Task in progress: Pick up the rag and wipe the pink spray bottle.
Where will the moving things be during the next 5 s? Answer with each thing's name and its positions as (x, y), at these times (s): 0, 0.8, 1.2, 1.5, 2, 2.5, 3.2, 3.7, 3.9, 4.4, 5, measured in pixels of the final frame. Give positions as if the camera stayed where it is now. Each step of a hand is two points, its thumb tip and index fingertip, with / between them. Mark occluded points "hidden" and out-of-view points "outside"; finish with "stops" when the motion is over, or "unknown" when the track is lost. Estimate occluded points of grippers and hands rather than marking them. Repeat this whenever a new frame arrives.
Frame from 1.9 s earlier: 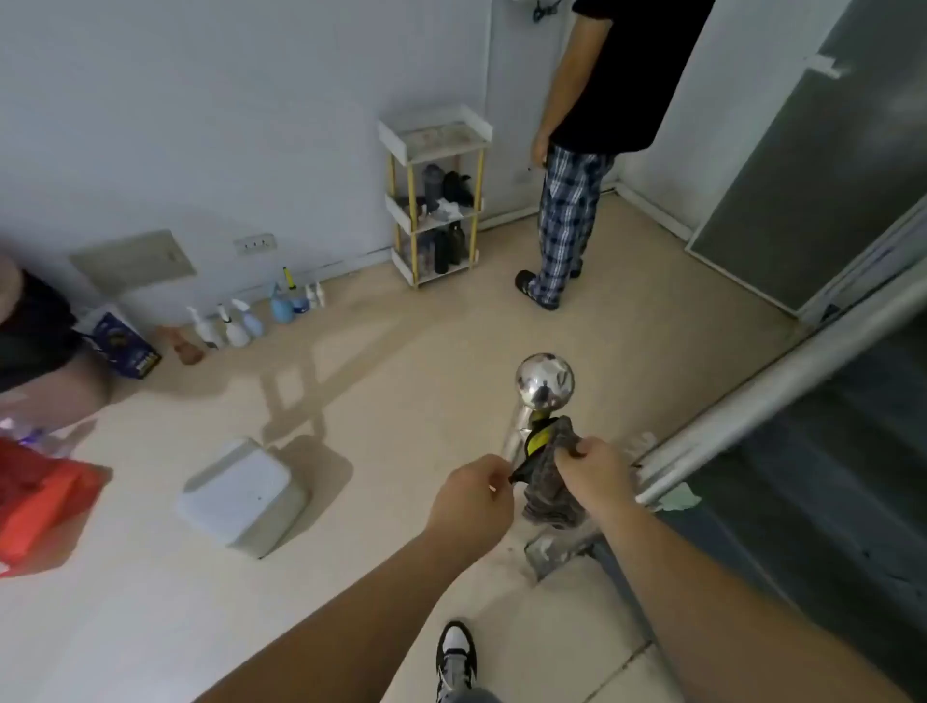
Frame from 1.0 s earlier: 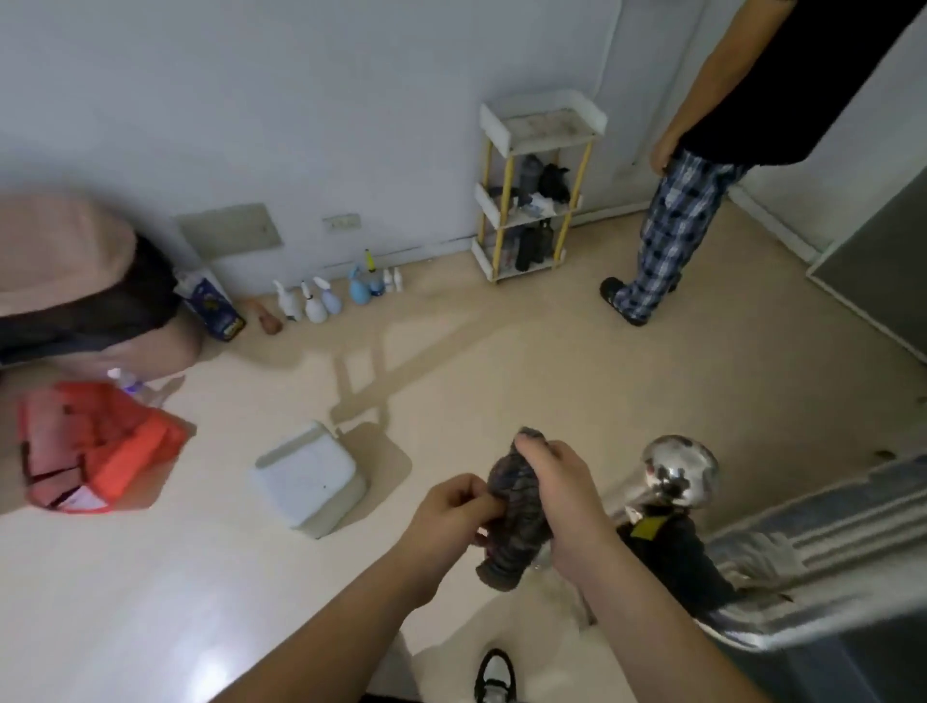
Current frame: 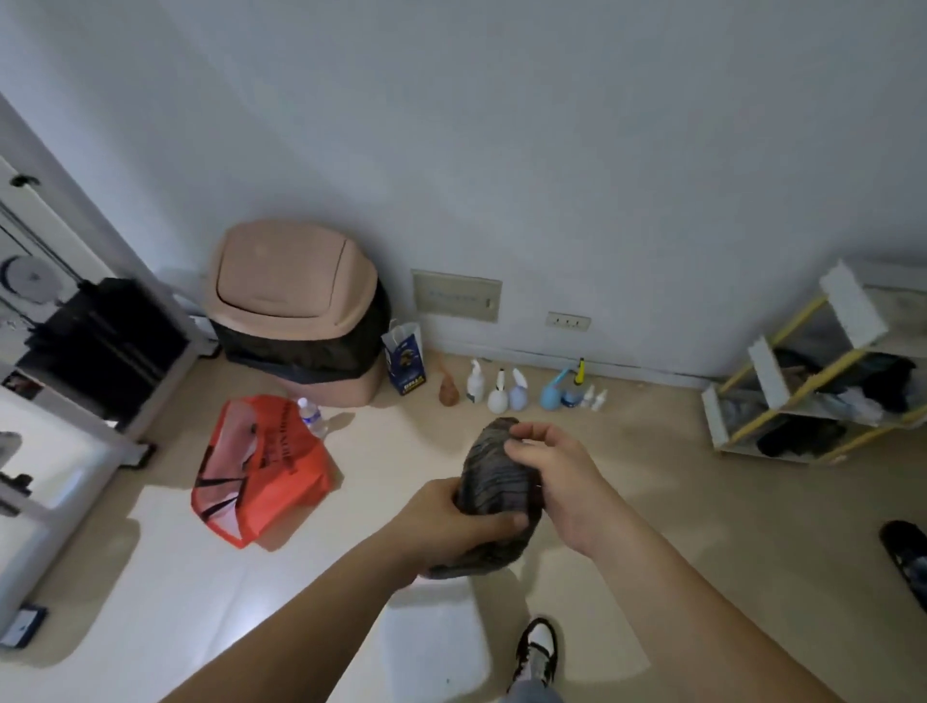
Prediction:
dark striped rag: (495, 493) (446, 296) (447, 384) (429, 398) (430, 401) (430, 398) (440, 376) (442, 367) (441, 368) (459, 351) (462, 359)
pink spray bottle: (448, 388) (448, 388) (448, 388) (448, 388) (449, 388) (449, 390) (463, 370) (480, 380) (482, 383) (479, 386) (475, 391)
left hand: (522, 522)/(509, 506) (438, 270)/(446, 286) (455, 370)/(450, 378) (441, 390)/(437, 395) (429, 385)/(429, 388) (430, 384)/(429, 386) (447, 357)/(445, 355) (437, 349)/(439, 346) (441, 349)/(446, 345) (459, 359)/(465, 354) (455, 351)/(461, 356)
right hand: (501, 451)/(510, 437) (466, 284)/(468, 278) (455, 360)/(460, 360) (454, 387)/(456, 390) (437, 393)/(445, 384) (441, 392)/(444, 387) (450, 386)/(454, 367) (470, 394)/(471, 378) (476, 395)/(475, 379) (471, 398)/(473, 383) (463, 397)/(464, 381)

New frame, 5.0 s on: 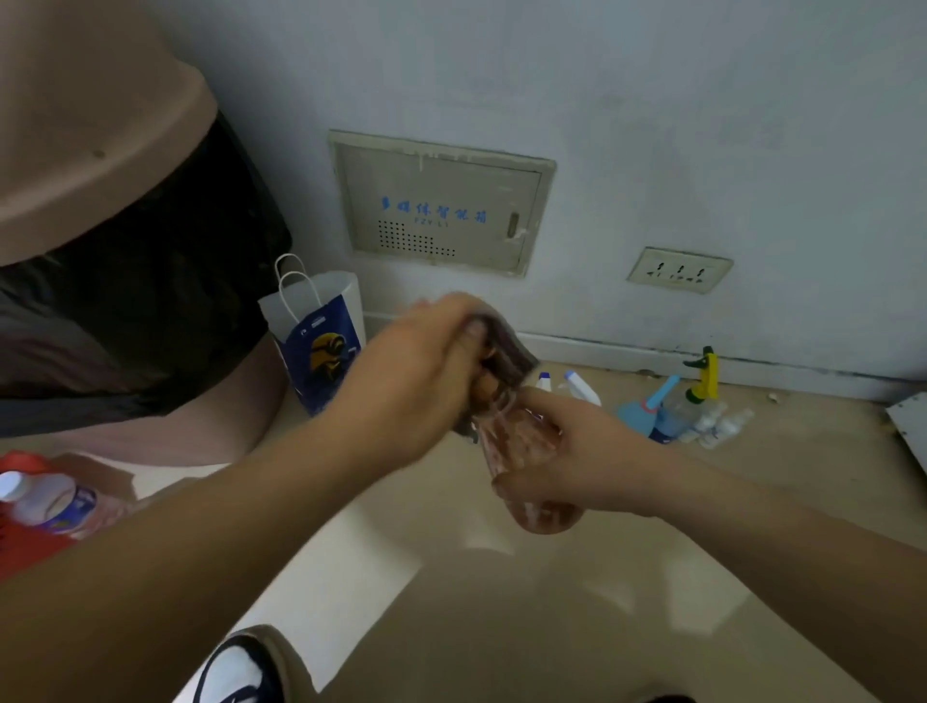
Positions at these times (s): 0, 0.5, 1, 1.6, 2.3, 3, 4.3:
dark striped rag: (495, 348) (503, 356) (463, 352) (455, 288) (471, 322) (503, 442) (476, 396)
pink spray bottle: (521, 449) (526, 463) (525, 450) (518, 451) (547, 483) (524, 394) (490, 423)
left hand: (469, 316)/(492, 334) (497, 338)/(512, 367) (457, 308)/(469, 332) (410, 230)/(439, 251) (553, 379)/(586, 360) (539, 347)/(552, 369) (536, 389)/(515, 368)
right hand: (496, 484)/(492, 423) (496, 500)/(490, 427) (500, 498)/(494, 428) (491, 481)/(494, 423) (510, 445)/(501, 409) (513, 425)/(506, 391) (473, 506)/(469, 406)

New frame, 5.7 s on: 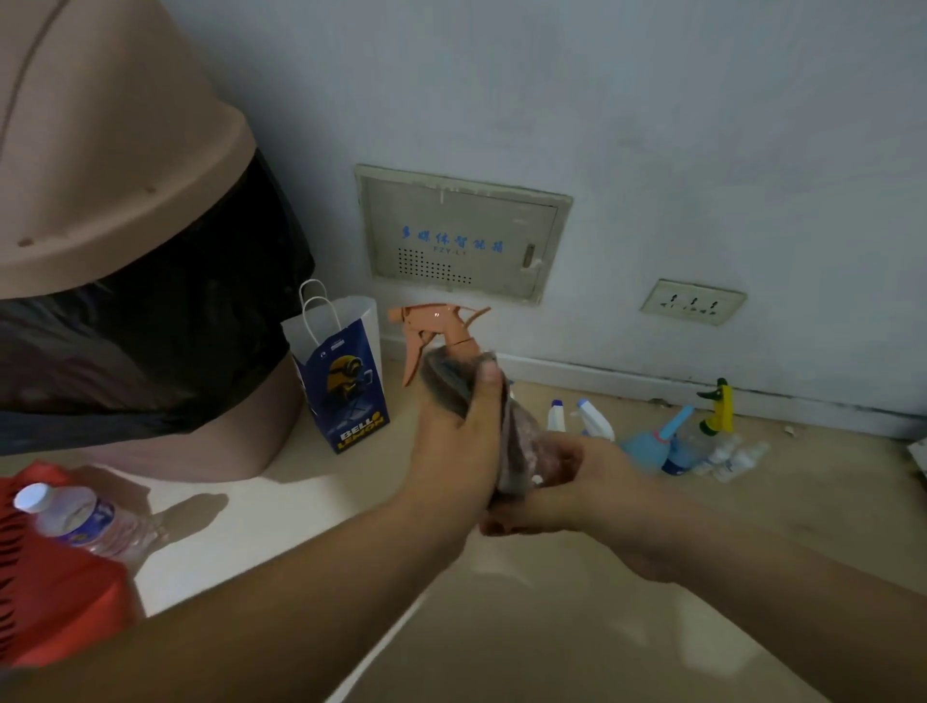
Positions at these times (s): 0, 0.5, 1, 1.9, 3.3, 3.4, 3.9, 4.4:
dark striped rag: (485, 413) (489, 465) (491, 452) (425, 329) (515, 437) (519, 415) (465, 420) (473, 499)
pink spray bottle: (500, 428) (510, 421) (472, 413) (520, 443) (501, 387) (522, 428) (512, 427) (501, 415)
left hand: (493, 357)/(488, 351) (521, 411)/(520, 426) (530, 429)/(492, 414) (443, 311)/(463, 304) (553, 499)/(588, 425) (500, 457)/(536, 404) (508, 387)/(518, 395) (525, 389)/(512, 404)
right hand: (500, 518)/(497, 472) (513, 517)/(518, 460) (507, 545)/(512, 450) (559, 557)/(495, 485) (531, 499)/(532, 459) (521, 502)/(523, 461) (497, 530)/(508, 442) (505, 507)/(494, 454)

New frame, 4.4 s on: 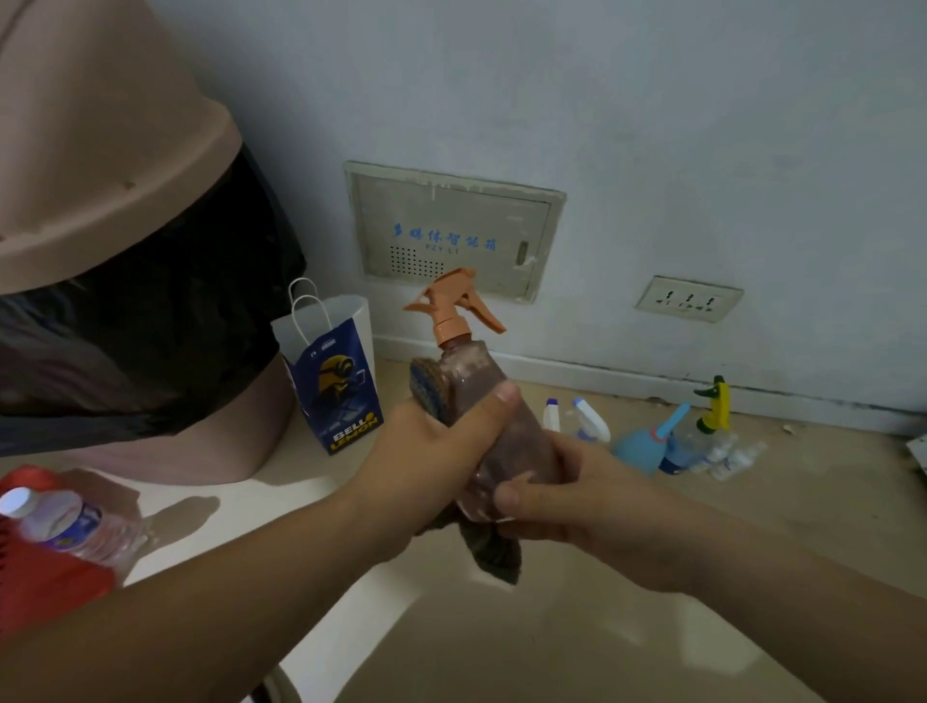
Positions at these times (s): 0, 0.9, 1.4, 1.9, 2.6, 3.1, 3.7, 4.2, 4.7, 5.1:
dark striped rag: (461, 500) (495, 377) (489, 419) (443, 452) (417, 445) (392, 458) (376, 474) (445, 415) (520, 439) (443, 432)
pink spray bottle: (490, 413) (518, 431) (467, 375) (498, 407) (487, 440) (497, 463) (497, 469) (530, 508) (465, 404) (499, 414)
left hand: (512, 386)/(502, 402) (518, 402)/(523, 363) (584, 472)/(590, 415) (427, 384)/(459, 401) (418, 409)/(443, 384) (385, 404)/(399, 405) (377, 413)/(390, 412) (525, 468)/(527, 464) (557, 450)/(570, 469) (449, 390)/(467, 404)
right hand: (492, 508)/(484, 453) (492, 514)/(501, 451) (516, 495)/(508, 441) (513, 509)/(520, 428) (507, 544)/(505, 454) (537, 566)/(517, 469) (550, 560)/(516, 480) (508, 553)/(492, 492) (532, 509)/(525, 460) (527, 485)/(502, 438)

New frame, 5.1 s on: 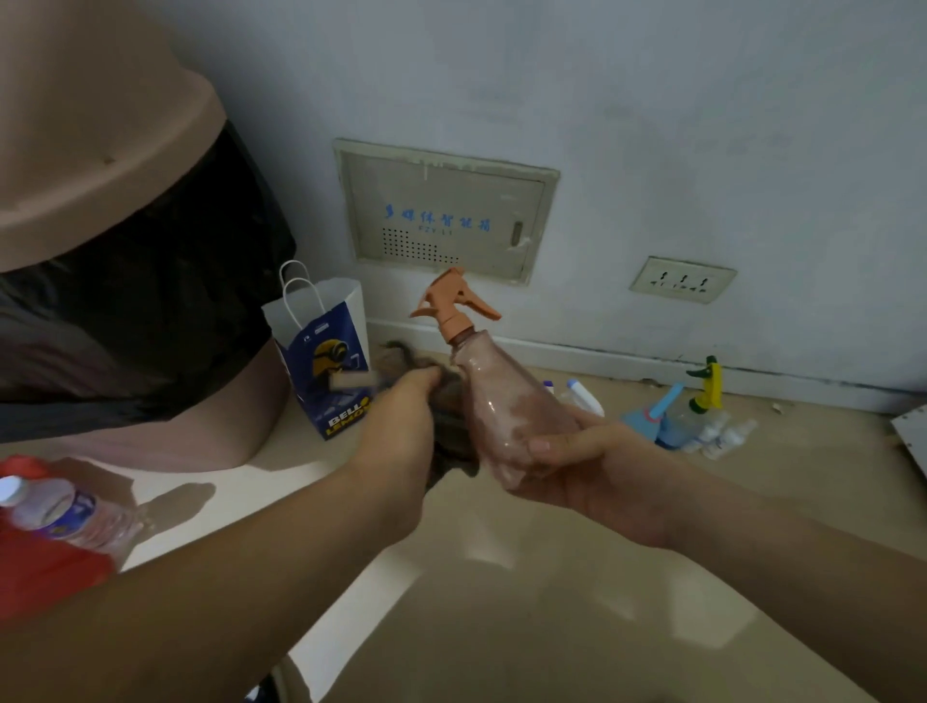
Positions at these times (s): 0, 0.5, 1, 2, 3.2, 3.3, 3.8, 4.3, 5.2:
dark striped rag: (442, 413) (440, 369) (500, 387) (451, 340) (500, 395) (495, 408) (510, 391) (457, 461) (419, 491)
pink spray bottle: (497, 394) (481, 415) (537, 398) (510, 485) (526, 440) (526, 440) (553, 406) (504, 453) (491, 453)
left hand: (448, 370)/(465, 385) (513, 380)/(503, 392) (568, 418)/(562, 406) (494, 396)/(500, 384) (526, 434)/(527, 454) (503, 445)/(507, 463) (536, 431)/(540, 440) (471, 400)/(492, 415) (414, 426)/(425, 465)
right hand: (526, 463)/(500, 418) (515, 422)/(525, 420) (533, 351)/(539, 404) (514, 399)/(519, 434) (532, 387)/(537, 419) (540, 380)/(545, 413) (549, 371)/(548, 403) (525, 402)/(514, 421) (492, 428)/(493, 439)

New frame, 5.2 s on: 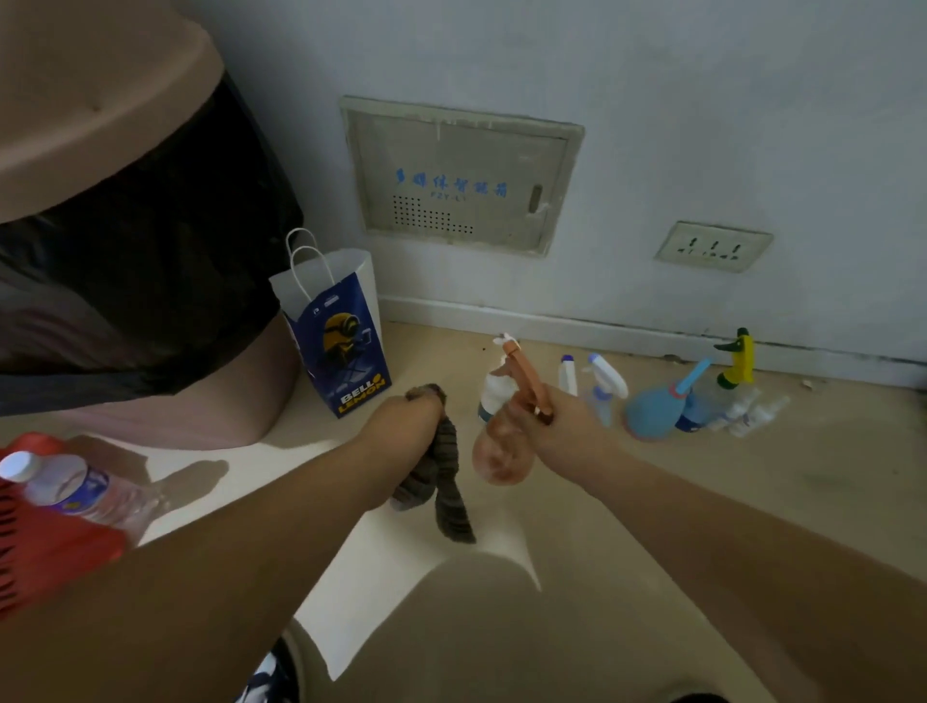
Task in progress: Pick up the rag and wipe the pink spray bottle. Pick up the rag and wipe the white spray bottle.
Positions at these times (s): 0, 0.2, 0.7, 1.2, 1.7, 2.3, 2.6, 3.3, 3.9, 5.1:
dark striped rag: (436, 467) (430, 457) (421, 464) (437, 448) (419, 440) (459, 397) (556, 414) (584, 397) (577, 389) (538, 416)
pink spray bottle: (510, 429) (481, 432) (454, 439) (457, 444) (457, 444) (457, 444) (457, 444) (457, 444) (457, 444) hidden
white spray bottle with teal label: (498, 388) (498, 388) (498, 388) (500, 376) (496, 377) (581, 345) (732, 453) (722, 409) (689, 434) (640, 401)
left hand: (430, 399)/(443, 440) (437, 407)/(441, 422) (429, 429)/(427, 434) (428, 396)/(429, 402) (417, 404)/(420, 405) (468, 320)/(461, 328) (578, 293)/(585, 300) (600, 361)/(632, 331) (615, 396)/(619, 373) (542, 357)/(556, 327)
right hand: (513, 402)/(513, 414) (485, 411)/(483, 415) (447, 437)/(447, 432) (480, 394)/(516, 375) (481, 396)/(508, 378) (535, 342)/(569, 317) (634, 420)/(621, 386) (689, 411)/(628, 362) (621, 410)/(596, 377) (623, 449)/(594, 379)

